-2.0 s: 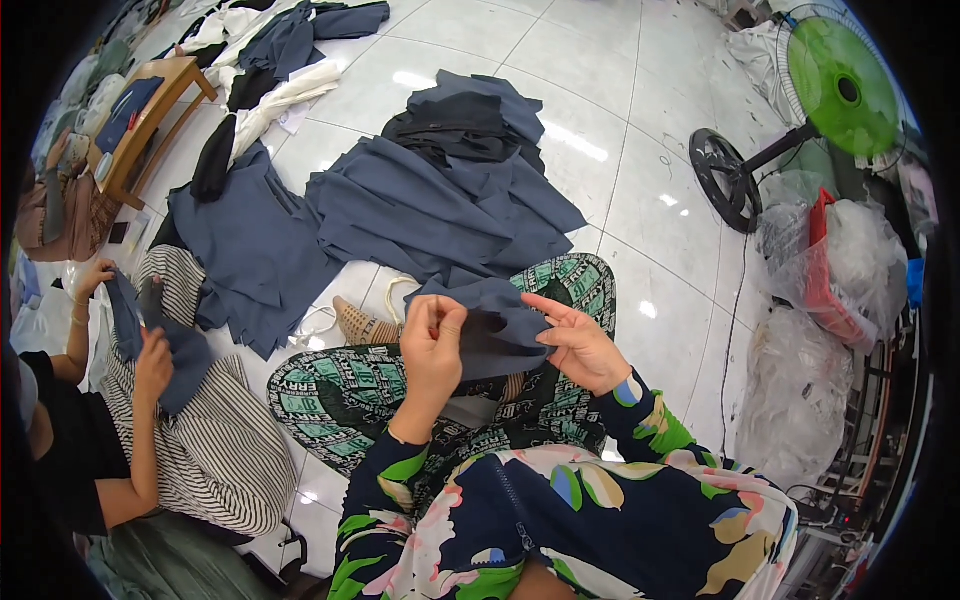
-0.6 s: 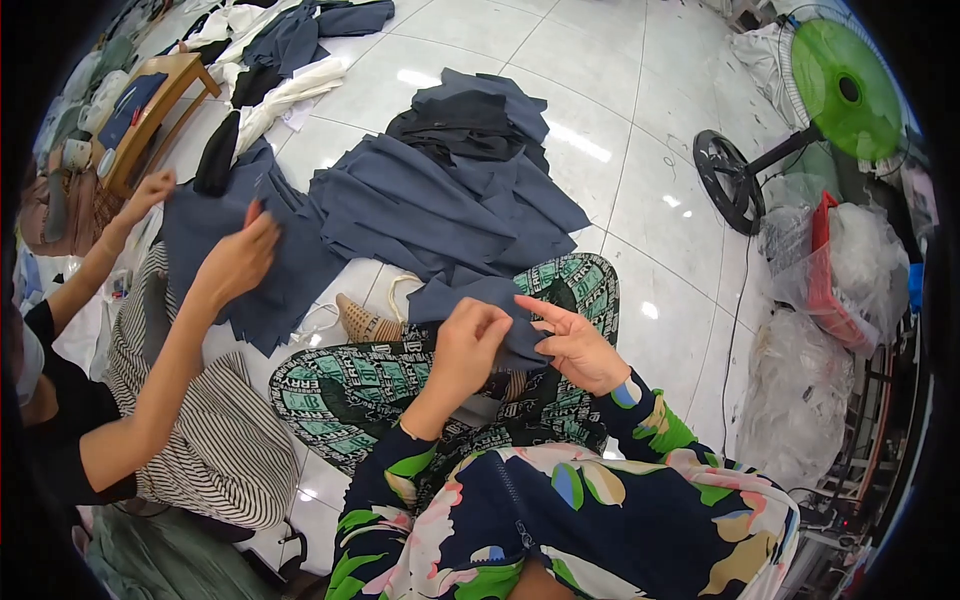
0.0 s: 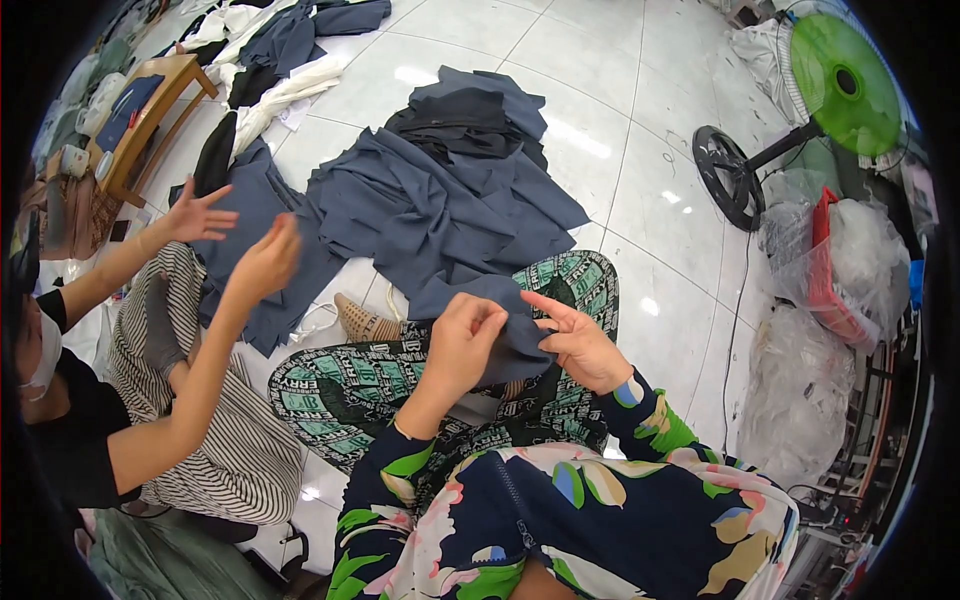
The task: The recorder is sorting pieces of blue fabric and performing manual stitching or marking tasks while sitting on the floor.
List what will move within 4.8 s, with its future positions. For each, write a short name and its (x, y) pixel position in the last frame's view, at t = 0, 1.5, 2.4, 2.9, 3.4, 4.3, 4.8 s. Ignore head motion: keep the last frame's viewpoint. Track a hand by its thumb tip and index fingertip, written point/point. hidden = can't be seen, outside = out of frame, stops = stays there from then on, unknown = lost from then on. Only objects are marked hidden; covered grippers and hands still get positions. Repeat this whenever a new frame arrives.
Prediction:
red-handled metal thread snips: hidden hidden hidden hidden (490, 341) (463, 321) (469, 329)
left hand: (505, 318)/(499, 315) (499, 324)/(494, 320) (484, 330)/(477, 329) (500, 337)/(496, 333) (499, 356)/(482, 327) (481, 335)/(466, 308) (495, 331)/(490, 322)
right hand: (543, 349)/(521, 294) (539, 336)/(521, 294) (538, 337)/(514, 308) (538, 338)/(514, 312) (538, 330)/(511, 310) (543, 333)/(519, 303) (537, 346)/(530, 335)

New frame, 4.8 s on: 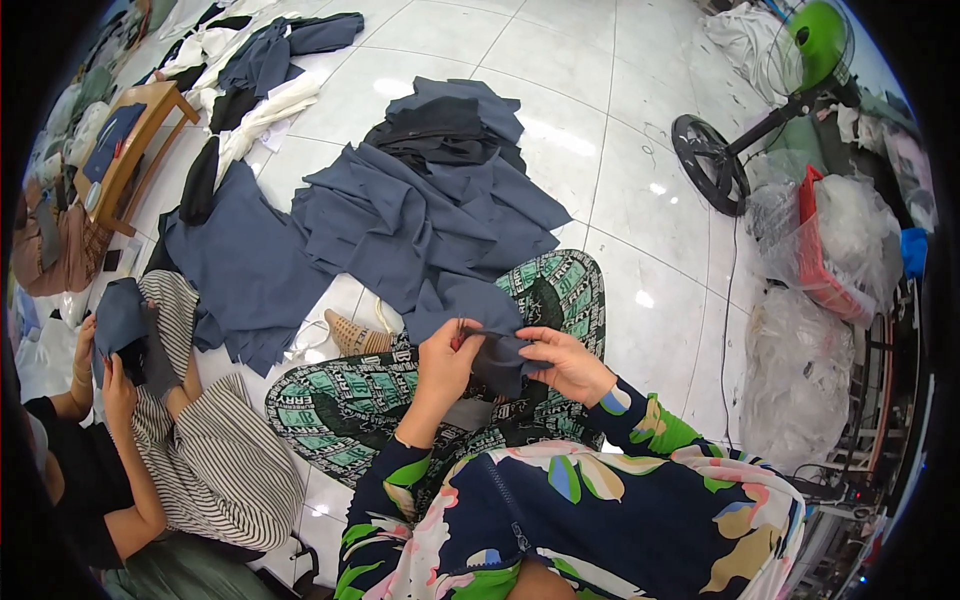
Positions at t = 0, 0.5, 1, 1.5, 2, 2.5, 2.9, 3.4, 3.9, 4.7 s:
blue fabric piece with dark lining: (489, 327) (471, 327) (479, 312) (482, 308) (485, 318) (478, 326) (486, 317) (475, 309) stops
red-handled metal thread snips: (458, 334) (430, 339) (439, 341) (447, 344) (456, 346) (448, 352) (467, 332) (488, 331) stops
left hand: (484, 335)/(478, 327) (456, 324)/(447, 317) (484, 329)/(479, 329) (494, 329)/(485, 326) (483, 336)/(473, 328) (474, 331)/(466, 324) (485, 343)/(469, 313) (501, 344)/(472, 330) stops
right hand: (526, 347)/(518, 337) (516, 336)/(505, 332) (510, 338)/(497, 334) (515, 338)/(502, 333) (512, 350)/(501, 347) (506, 338)/(497, 337) (513, 317)/(503, 321) (511, 319)/(504, 312) stops

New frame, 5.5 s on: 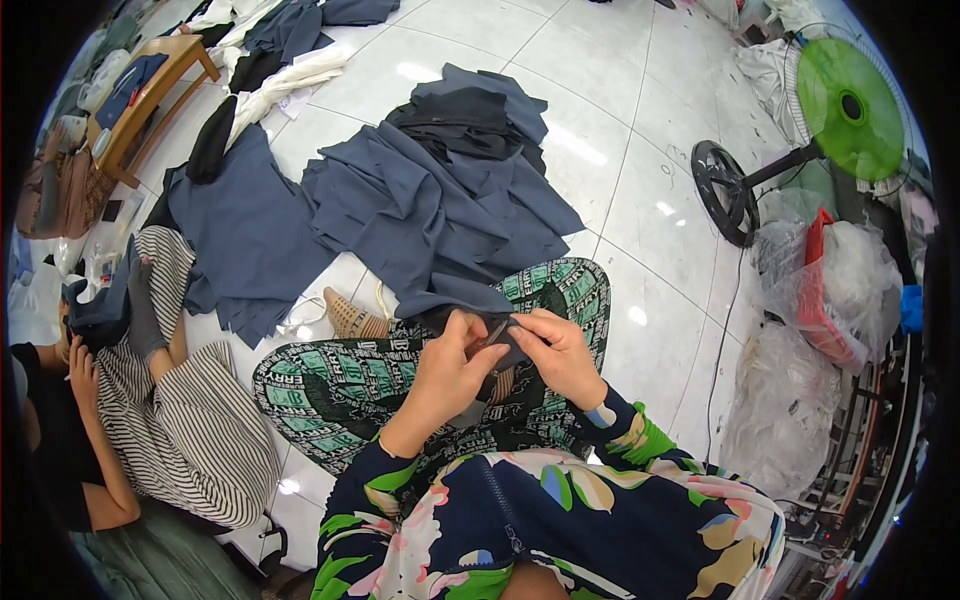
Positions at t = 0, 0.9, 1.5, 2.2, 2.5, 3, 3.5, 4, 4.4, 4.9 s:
blue fabric piece with dark lining: (483, 309) (476, 338) (468, 310) (469, 309) (470, 309) (472, 311) (469, 324) (460, 327) (424, 317) (452, 336)
red-handled metal thread snips: (490, 336) (439, 317) (477, 336) (481, 335) (482, 334) (483, 335) (429, 341) (433, 327) (405, 363) (424, 326)
left hand: (502, 348)/(478, 334) (466, 316)/(452, 307) (485, 347)/(476, 331) (487, 345)/(480, 328) (486, 342)/(481, 329) (488, 345)/(482, 329) (462, 335)/(448, 312) (442, 327)/(430, 325) (425, 354)/(414, 339) (443, 337)/(437, 315)
right hand: (516, 333)/(507, 319) (504, 339)/(493, 339) (502, 329)/(487, 319) (502, 330)/(491, 320) (503, 332)/(489, 321) (504, 333)/(490, 323) (492, 326)/(477, 316) (483, 330)/(479, 328) (463, 356)/(461, 352) (474, 352)/(467, 351)

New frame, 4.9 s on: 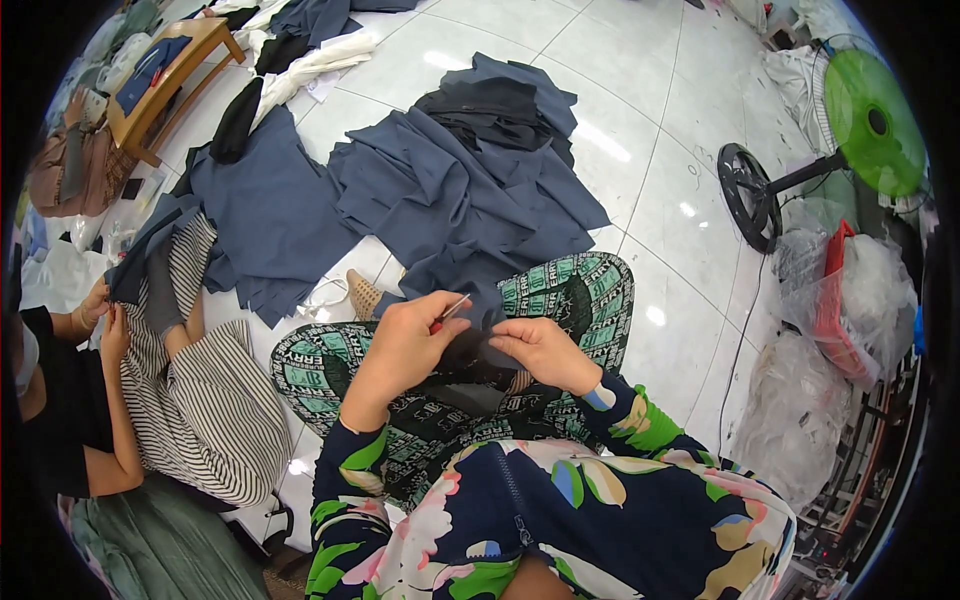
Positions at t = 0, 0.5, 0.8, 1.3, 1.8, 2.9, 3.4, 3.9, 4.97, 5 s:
blue fabric piece with dark lining: (474, 324) (485, 307) (477, 302) (481, 301) (483, 298) (427, 314) (439, 320) (435, 345) (493, 346) (495, 349)
red-handled metal thread snips: (447, 313) (468, 323) (481, 329) (486, 328) (478, 321) hidden (377, 295) hidden (461, 335) (459, 335)
left hand: (465, 325)/(460, 302) (479, 339)/(463, 300) (493, 342)/(469, 323) (495, 341)/(473, 324) (487, 333)/(472, 315) (411, 279)/(395, 271) (394, 278)/(380, 278) (425, 276)/(412, 269) (492, 320)/(473, 304) (492, 321)/(473, 304)
right hand: (495, 341)/(487, 340) (504, 315)/(492, 321) (502, 321)/(493, 320) stops

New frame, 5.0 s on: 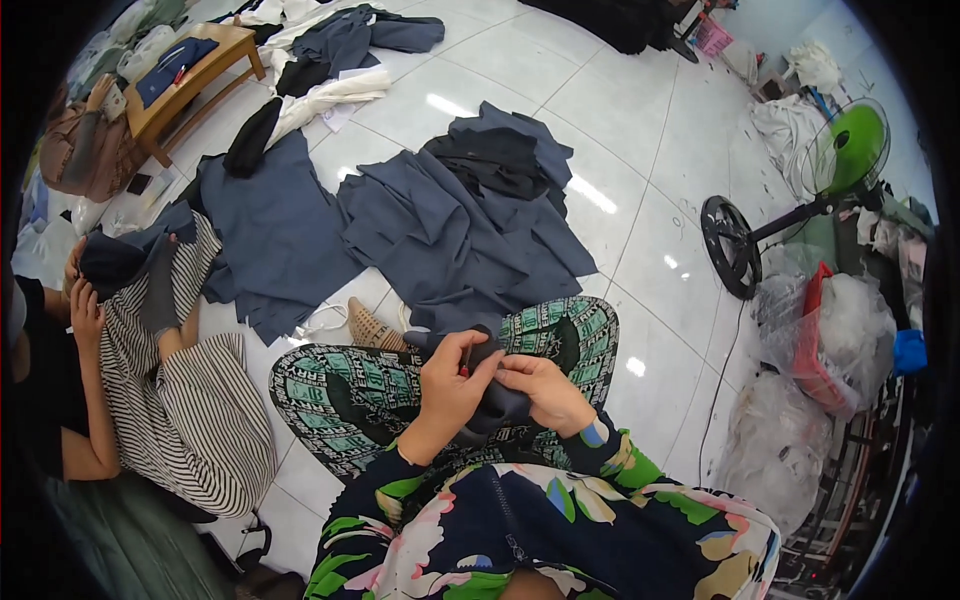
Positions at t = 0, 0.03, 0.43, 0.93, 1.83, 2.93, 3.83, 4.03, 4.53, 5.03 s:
blue fabric piece with dark lining: (492, 375) (493, 378) (489, 351) (479, 339) (483, 341) (485, 343) (490, 348) stops
red-handled metal thread snips: (463, 363) (461, 363) (459, 363) (477, 362) (481, 363) stops
left hand: (493, 351)/(477, 335) (493, 352)/(476, 336) (476, 369)/(459, 336) (486, 375)/(464, 358) (490, 377)/(468, 358) stops
right hand: (500, 367)/(491, 365) (501, 369)/(491, 367) (504, 355)/(493, 350) (498, 361)/(486, 356) (501, 364)/(489, 359) (508, 368)/(492, 359) (511, 378)/(493, 362) stops

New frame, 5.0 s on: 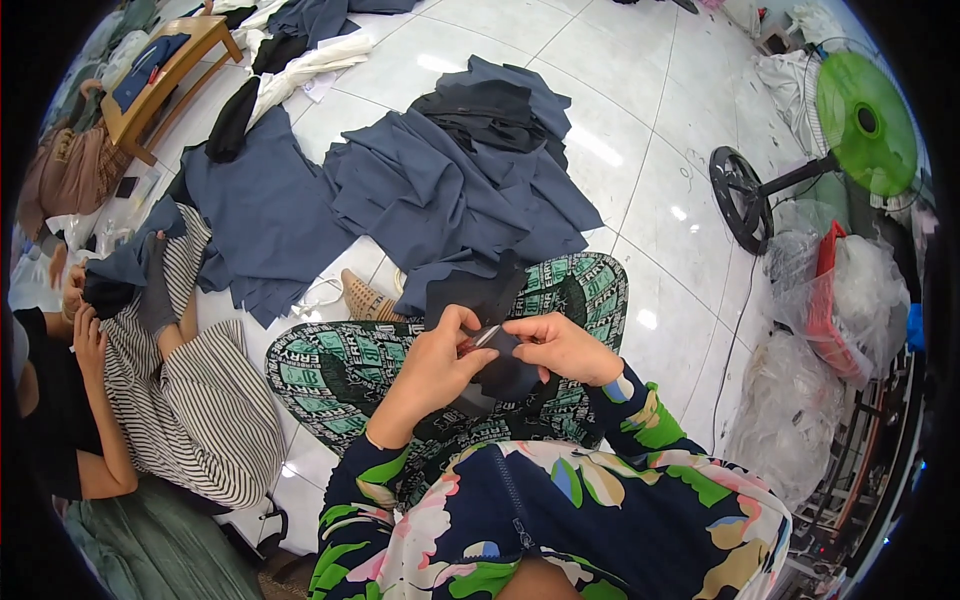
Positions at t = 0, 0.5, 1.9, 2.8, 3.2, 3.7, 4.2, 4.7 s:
blue fabric piece with dark lining: (489, 315) (488, 316) (499, 317) (457, 285) (458, 285) (476, 321) (480, 302) (484, 298)
red-handled metal thread snips: (483, 337) (482, 337) (481, 314) (426, 319) (424, 331) (431, 333) (473, 328) (481, 328)
left hand: (491, 353)/(470, 329) (490, 353)/(470, 328) (500, 341)/(494, 292) (464, 300)/(432, 276) (458, 307)/(426, 284) (460, 316)/(441, 300) (482, 342)/(464, 319) (489, 337)/(470, 320)
right hand: (516, 352)/(491, 333) (516, 352)/(491, 331) (522, 365)/(493, 353) (477, 337)/(467, 334) (478, 314)/(465, 312) (490, 329)/(481, 331) (497, 318)/(484, 313) (501, 325)/(489, 318)

